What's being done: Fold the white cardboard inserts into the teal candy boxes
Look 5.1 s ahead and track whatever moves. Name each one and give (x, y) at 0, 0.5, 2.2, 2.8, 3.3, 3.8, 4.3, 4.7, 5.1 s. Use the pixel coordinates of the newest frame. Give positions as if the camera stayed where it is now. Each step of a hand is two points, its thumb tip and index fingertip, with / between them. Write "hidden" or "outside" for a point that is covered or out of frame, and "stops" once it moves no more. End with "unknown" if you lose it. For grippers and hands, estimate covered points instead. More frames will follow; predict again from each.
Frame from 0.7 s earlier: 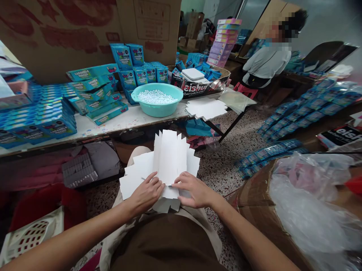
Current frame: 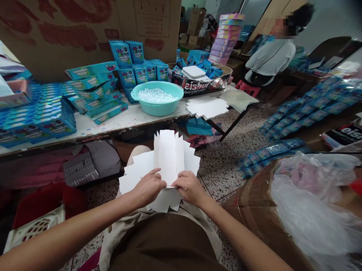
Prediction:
white and teal cardboard tray blank: (169, 161) (171, 158) (171, 160) (161, 167) (152, 165) (152, 164) (153, 165) (154, 168) (153, 161)
left hand: (160, 185)/(162, 191) (164, 186)/(168, 190) (170, 184)/(167, 184) (153, 158)/(166, 140) (138, 164)/(138, 161) (141, 182)/(148, 179) (135, 175)/(139, 175) (149, 183)/(152, 182) (159, 196)/(157, 179)
right hand: (177, 184)/(171, 187) (178, 185)/(171, 185) (175, 181)/(174, 184) (187, 171)/(186, 175) (182, 170)/(172, 164) (172, 173)/(167, 173) (174, 172)/(169, 172) (169, 180)/(169, 179) (165, 173)/(165, 173)

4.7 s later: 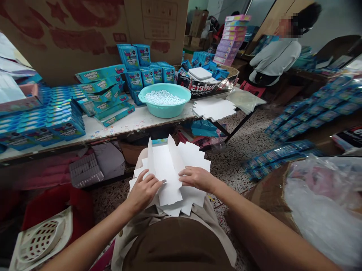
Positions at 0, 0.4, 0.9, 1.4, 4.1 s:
white and teal cardboard tray blank: (165, 170) (163, 163) (164, 161) (167, 165) (171, 159)
left hand: (160, 186)/(163, 185) (170, 199)/(168, 181) (169, 190)/(171, 183) (167, 188)/(172, 188) unknown
right hand: (181, 183)/(181, 181) (176, 175)/(176, 176) (183, 195)/(175, 178) (180, 187)/(177, 187) (179, 182)/(176, 179)

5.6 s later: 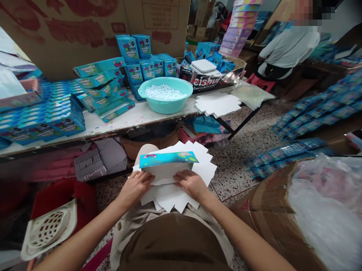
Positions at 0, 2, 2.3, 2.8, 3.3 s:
white and teal cardboard tray blank: (167, 166) (160, 153) (161, 159) (176, 167) (163, 159)
left hand: (151, 183)/(155, 178) (158, 162)/(151, 164) (162, 175)/(159, 176) (153, 167)/(155, 167) (146, 173)/(150, 173)
right hand: (175, 183)/(173, 179) (166, 165)/(170, 162) (173, 165)/(170, 166) (176, 151)/(172, 152) (180, 172)/(178, 172)

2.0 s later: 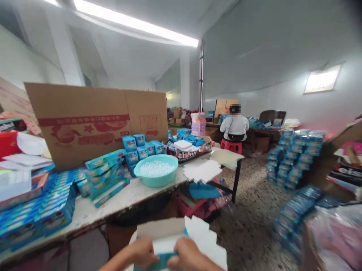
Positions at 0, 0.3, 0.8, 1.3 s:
white and teal cardboard tray blank: (161, 242) (162, 254) (181, 265) (165, 253)
left hand: (159, 260)/(150, 265) outside (153, 270)/(155, 269) outside
right hand: (170, 264)/(174, 258) (179, 264)/(175, 265) (178, 236)/(175, 239) outside

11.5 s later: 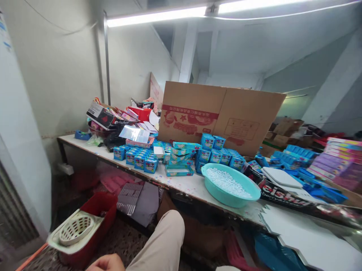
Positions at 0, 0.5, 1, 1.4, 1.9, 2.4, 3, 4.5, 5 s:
teal display tray with white interior: (159, 151) (159, 151) (159, 151) (160, 148) (168, 194) (164, 190) (165, 188) (157, 191) (158, 189)
bunch of small blue candy boxes: (151, 164) (151, 164) (151, 164) (151, 164) (153, 162) (155, 161) (166, 171) (159, 175) (161, 174)

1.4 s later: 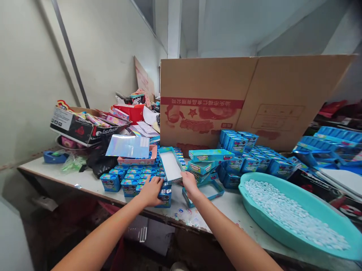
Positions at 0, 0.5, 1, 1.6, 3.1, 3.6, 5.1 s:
teal display tray with white interior: (171, 165) (208, 254) (196, 241) (197, 239) (184, 241) stops
bunch of small blue candy boxes: (164, 194) (165, 190) (168, 189) (197, 214) (180, 209) stops
left hand: (162, 202)/(165, 181) (164, 202)/(168, 180) (165, 199)/(175, 176) (195, 226)/(198, 189) (165, 181)/(167, 166) (164, 180)/(168, 170) (165, 182)/(172, 163)
right hand: (180, 172)/(179, 175) (232, 270)/(225, 258) (216, 258)/(208, 249) (218, 257)/(207, 247) (202, 253)/(196, 245) (205, 253)/(198, 245) (201, 249)/(195, 244)

